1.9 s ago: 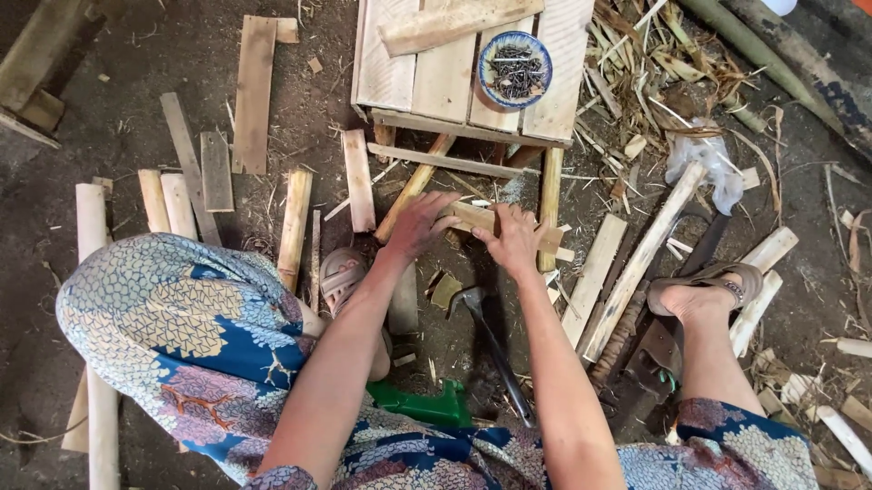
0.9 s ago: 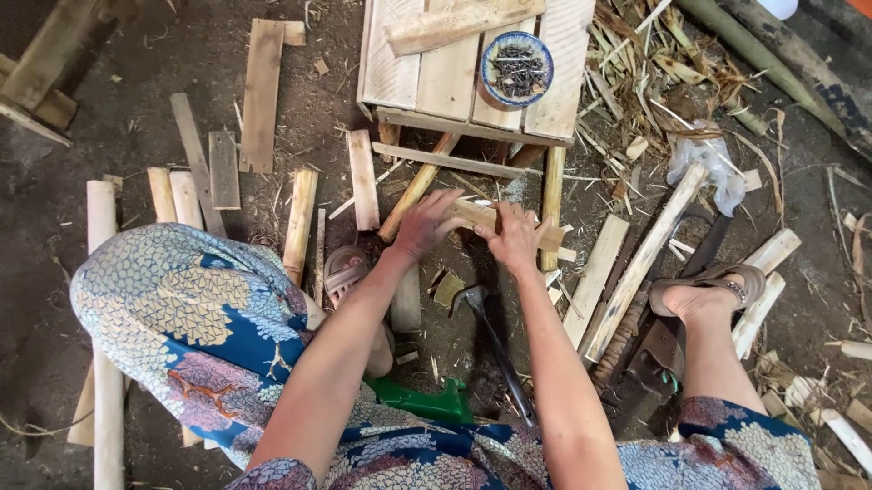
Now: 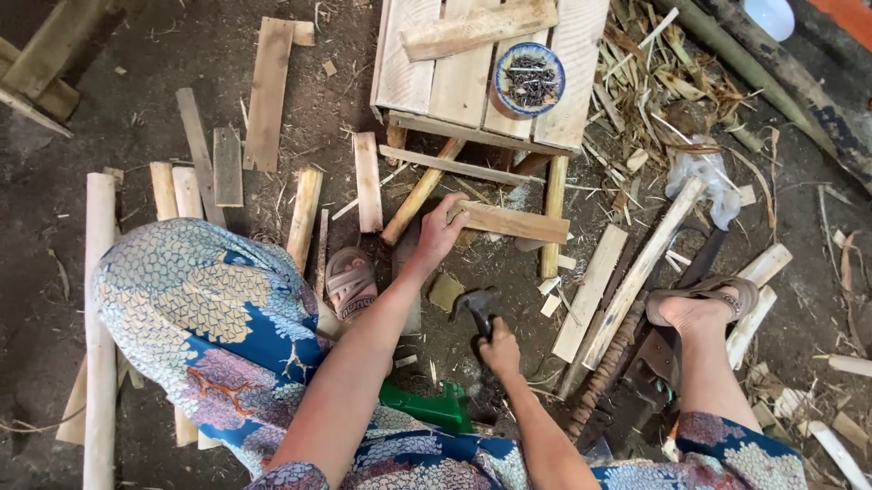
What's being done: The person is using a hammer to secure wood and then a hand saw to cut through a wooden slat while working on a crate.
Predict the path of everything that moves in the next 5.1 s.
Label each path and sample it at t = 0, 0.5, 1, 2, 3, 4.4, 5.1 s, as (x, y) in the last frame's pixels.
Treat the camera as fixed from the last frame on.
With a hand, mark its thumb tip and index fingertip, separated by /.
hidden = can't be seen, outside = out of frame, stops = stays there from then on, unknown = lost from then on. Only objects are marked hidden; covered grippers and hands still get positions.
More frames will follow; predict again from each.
wooden slat with two short legs: (511, 222) (510, 221) (508, 207) (506, 218) (507, 219) (604, 239) (618, 246)
claw hammer: (490, 340) (507, 315) (504, 283) (506, 255) (490, 266) (476, 358) (476, 358)
left hand: (471, 216)/(471, 198) (468, 213)/(469, 199) (471, 230)/(467, 197) (471, 228)/(472, 193) (464, 230)/(466, 195) (537, 213)/(544, 196) (536, 218)/(548, 201)
right hand: (483, 340)/(491, 330) (492, 315)/(499, 311) (498, 255)/(489, 274) (500, 231)/(489, 240) (486, 238)/(483, 256) (634, 286)/(647, 269) (688, 296)/(665, 286)

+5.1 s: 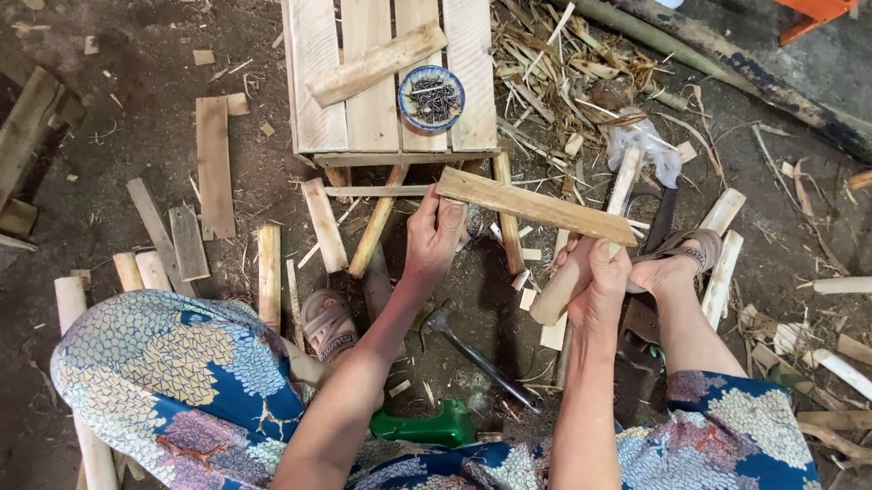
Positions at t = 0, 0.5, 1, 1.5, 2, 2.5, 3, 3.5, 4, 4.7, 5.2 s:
wooden slat with two short legs: (535, 207) (517, 218) (463, 243) (458, 252) (451, 260) (452, 252) (449, 254) (457, 249) (464, 253) (463, 261) (458, 262)
left hand: (452, 202)/(462, 185) (467, 237)/(451, 195) (420, 246)/(399, 220) (421, 254)/(399, 231) (360, 238)/(356, 222) (334, 217)/(336, 209) (356, 227)/(365, 226) (405, 222)/(409, 230) (415, 229)/(413, 234) (406, 236)/(407, 238) (413, 237)/(413, 239)
right hand: (611, 234)/(596, 232) (578, 236)/(571, 230) (493, 260)/(510, 235) (489, 273)/(507, 250) (487, 264)/(499, 241) (490, 254)/(495, 239) (493, 251)/(490, 245) (579, 316)/(581, 319) (574, 310)/(589, 316) (533, 256)/(528, 256) (513, 240)/(500, 259)

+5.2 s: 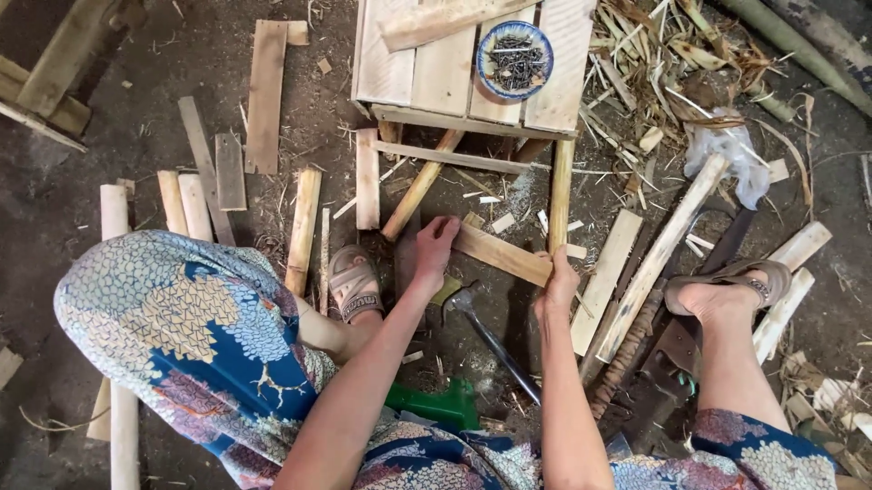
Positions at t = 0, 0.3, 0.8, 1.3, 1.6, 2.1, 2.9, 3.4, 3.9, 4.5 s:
wooden slat with two short legs: (500, 255) (500, 258) (496, 262) (498, 269) (501, 269) (498, 263) (495, 273) (497, 285) (500, 287) (495, 260)
round yellowish wooden stick: (422, 185) (422, 185) (426, 182) (426, 222) (430, 235) (475, 180) (474, 153) (469, 148) (474, 147) (481, 161)
left hand: (457, 219)/(457, 219) (454, 211)/(451, 226) (413, 218)/(402, 197) (408, 253)/(405, 234) (404, 261)/(409, 243) (459, 213)/(461, 188) (479, 174)/(466, 150) (476, 173)/(464, 151) (478, 171)/(465, 150) (475, 173)/(477, 158)
right hand: (566, 243)/(547, 260) (559, 249)/(548, 260) (560, 252)/(549, 266) (563, 252)/(553, 268) (566, 254)/(553, 269) (561, 251)/(552, 262) (557, 257)/(546, 270) (558, 269)/(547, 281) (564, 269)/(555, 279) (556, 258)/(548, 269)

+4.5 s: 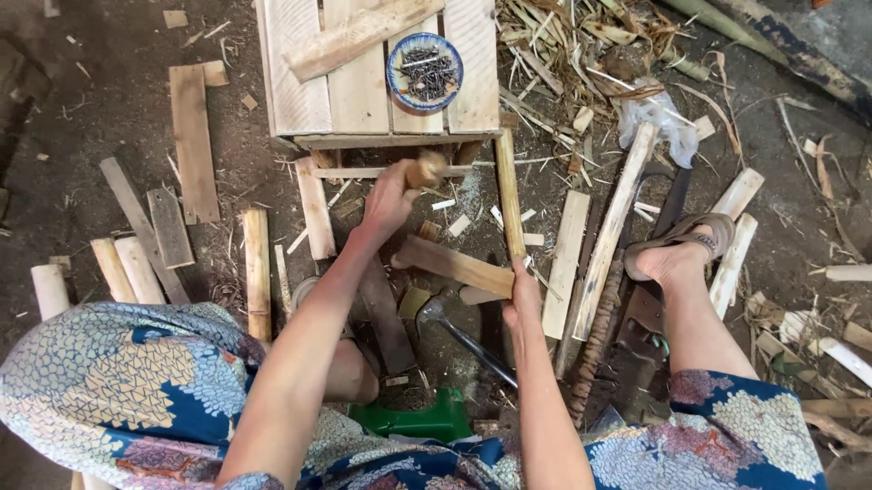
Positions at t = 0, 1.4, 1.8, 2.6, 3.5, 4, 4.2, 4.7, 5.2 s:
wooden slat with two short legs: (458, 268) (443, 263) (451, 255) (445, 248) (442, 242) stops
round yellowish wooden stick: (421, 176) (456, 136) (412, 191) (393, 192) (392, 200) (385, 206) (381, 205) (387, 204) (390, 202)
left hand: (418, 189)/(417, 173) (463, 165)/(461, 127) (417, 208)/(408, 171) (403, 200)/(401, 175) (398, 210)/(388, 180) (394, 219)/(393, 190) (393, 218)/(383, 188) (397, 218)/(389, 186) (398, 217)/(392, 189)
right hand: (515, 256)/(510, 268) (500, 220)/(490, 243) (516, 222)/(501, 246) (505, 211)/(493, 234) (512, 208)/(491, 233) stops

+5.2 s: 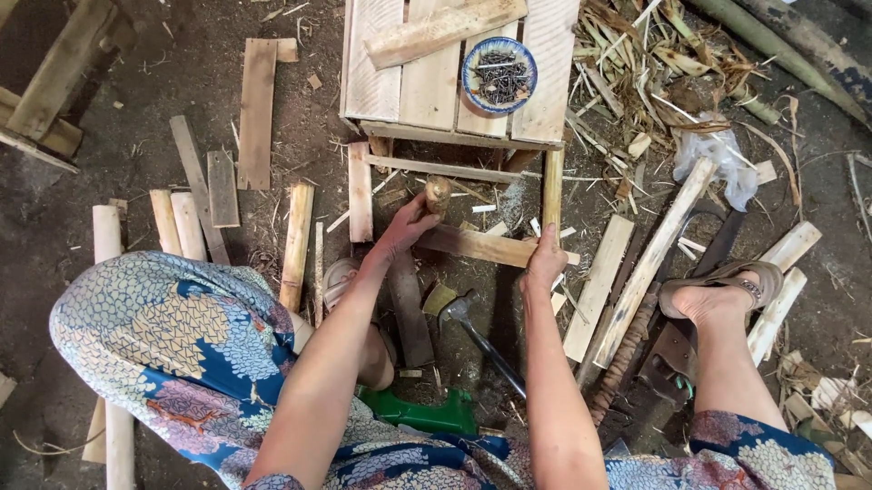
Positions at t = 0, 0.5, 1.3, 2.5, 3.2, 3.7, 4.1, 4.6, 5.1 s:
wooden slat with two short legs: (477, 245) (477, 244) (481, 241) (480, 240) (490, 243) (495, 221) (499, 205) (496, 214) (496, 214)
round yellowish wooden stick: (436, 200) (436, 199) (440, 203) (439, 201) (453, 166) (439, 57) (382, 9) (335, 16) (365, 61)
left hand: (441, 216)/(439, 188) (445, 213)/(441, 185) (447, 218)/(441, 191) (445, 215)/(442, 188) (460, 186)/(461, 163) (438, 51)/(450, 52) (374, 3)/(389, 22) outside/(348, 26) (364, 31)/(394, 42)
right hand: (553, 223)/(527, 240) (554, 221)/(529, 240) (553, 218)/(529, 234) (554, 219)/(530, 234) (549, 235)/(549, 253) (538, 224)/(543, 246) (541, 219)/(550, 231) (522, 96)/(527, 85) (510, 87)/(517, 82)

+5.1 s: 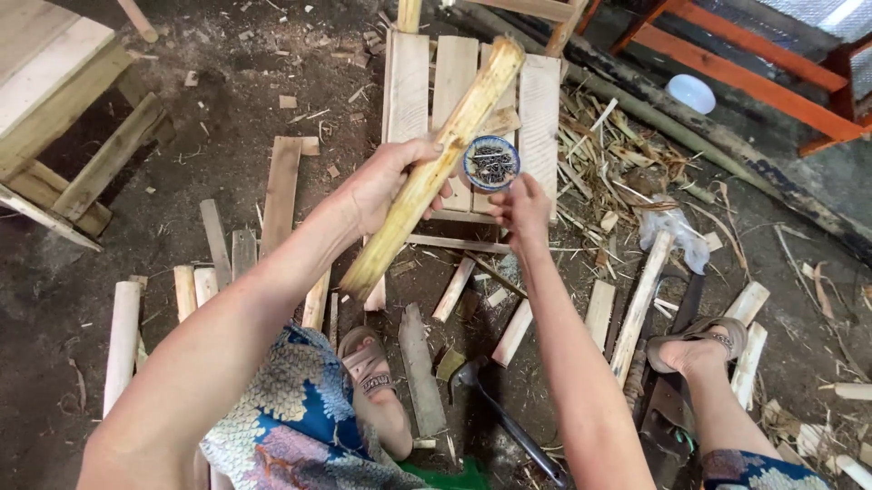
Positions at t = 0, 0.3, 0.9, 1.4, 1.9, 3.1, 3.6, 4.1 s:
round yellowish wooden stick: (432, 167) (447, 177) (441, 164) (468, 175) (501, 160) (530, 152) (531, 152) (540, 160)
left hand: (442, 149)/(449, 152) (464, 160)/(467, 159) (454, 137)/(474, 150) (478, 168)/(477, 161) (518, 155)/(511, 146) (549, 157)/(542, 154) (542, 152)/(540, 147) (550, 158)/(546, 149)
right hand: (520, 179)/(522, 175) (678, 221)/(672, 205) outside (629, 454)/(654, 453) (638, 438)/(664, 441) (645, 465)/(664, 456) unknown

